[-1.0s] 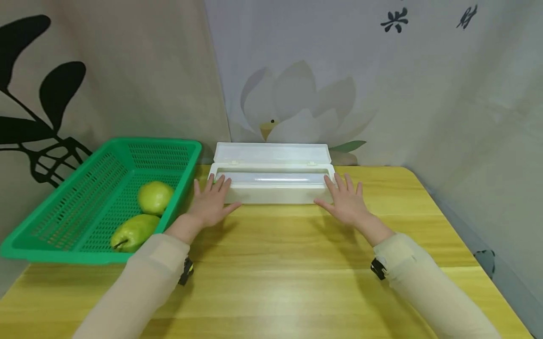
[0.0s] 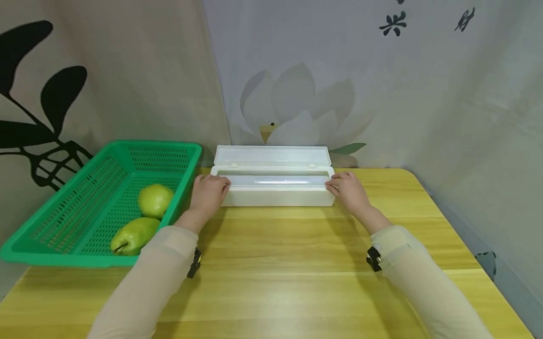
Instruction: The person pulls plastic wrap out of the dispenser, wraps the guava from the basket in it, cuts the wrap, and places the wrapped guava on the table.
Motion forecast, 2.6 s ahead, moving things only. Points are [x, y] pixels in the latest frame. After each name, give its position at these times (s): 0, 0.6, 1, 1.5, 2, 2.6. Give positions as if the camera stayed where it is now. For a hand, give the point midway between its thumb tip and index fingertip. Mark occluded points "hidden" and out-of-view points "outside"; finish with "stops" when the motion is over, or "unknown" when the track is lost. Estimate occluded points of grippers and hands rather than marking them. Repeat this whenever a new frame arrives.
left hand: [224, 186] [219, 176] [220, 178] [215, 172] [217, 168] [216, 162]
right hand: [321, 187] [321, 176] [319, 170] [319, 166] stops

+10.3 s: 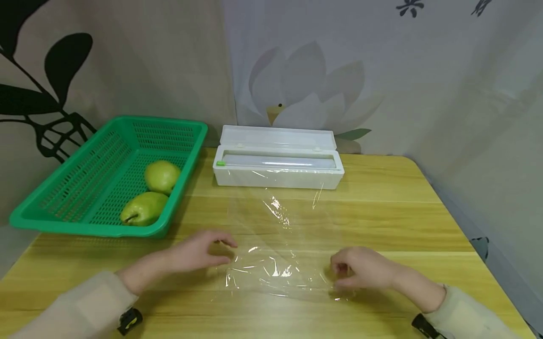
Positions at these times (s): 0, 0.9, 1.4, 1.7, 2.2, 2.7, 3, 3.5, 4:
right hand: [330, 282] [330, 264] [334, 269] stops

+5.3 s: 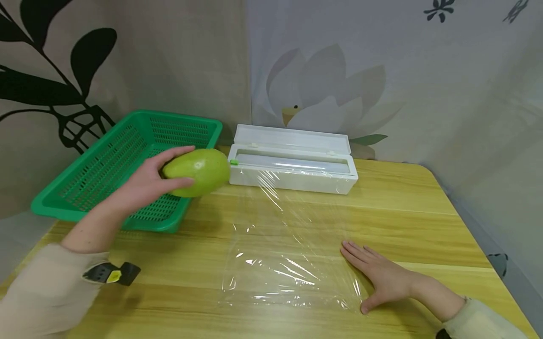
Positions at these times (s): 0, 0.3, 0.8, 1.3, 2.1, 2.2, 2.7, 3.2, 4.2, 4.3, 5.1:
oblong green guava with stem: [198, 173] [231, 184] [270, 201] [297, 222] [300, 242] [298, 246] stops
left hand: [189, 163] [223, 175] [262, 193] [291, 216] [294, 237] [292, 239] [289, 239] [286, 240] [248, 266] [242, 280] [230, 295]
right hand: [345, 278] [344, 278] [343, 278] [344, 277] [343, 277] [343, 277] [343, 277] [348, 276] [350, 286] [352, 295] [360, 302]

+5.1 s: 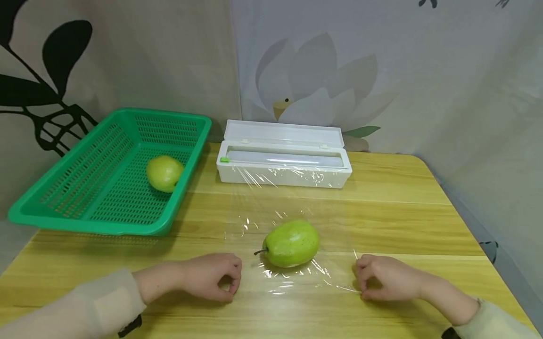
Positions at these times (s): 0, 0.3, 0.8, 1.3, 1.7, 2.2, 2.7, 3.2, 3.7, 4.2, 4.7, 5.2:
clear plastic wrap: [290, 237] [291, 236] [293, 231] [293, 227] [293, 220] [292, 217] [292, 215] [293, 216] [294, 214] [293, 203] [293, 199] [291, 195]
oblong green guava with stem: [291, 244] [292, 245] [297, 253] [293, 247] [288, 231] [278, 207] [279, 202] stops
left hand: [225, 297] [222, 293] [224, 285] [223, 275] [230, 256] [229, 256] [226, 253] [226, 251] [227, 245] [231, 207] [231, 185] [234, 172]
right hand: [357, 296] [361, 292] [369, 285] [371, 270] [370, 255] [368, 246] [371, 246] [380, 252] [379, 245] [373, 211] [368, 192] [359, 177]

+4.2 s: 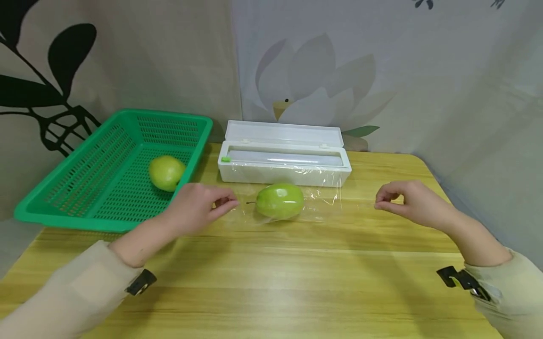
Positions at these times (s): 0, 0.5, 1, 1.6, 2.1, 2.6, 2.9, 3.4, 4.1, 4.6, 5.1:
clear plastic wrap: [293, 202] [292, 197] [291, 194] [288, 195] [287, 196] [284, 198] [284, 199] [283, 196] [282, 192] [281, 188] [280, 186]
oblong green guava with stem: [280, 202] [280, 202] [280, 202] [280, 202] [279, 200] [282, 206] [282, 209] [281, 205] [280, 199] [279, 194] [278, 190]
left hand: [232, 205] [232, 183] [235, 171] [233, 173] [269, 187] [273, 203] [273, 205] [272, 205] [269, 196] [264, 195] [264, 193]
right hand: [372, 209] [366, 190] [357, 176] [342, 180] [309, 178] [286, 203] [287, 207] [286, 208] [287, 201] [287, 196] [286, 195]

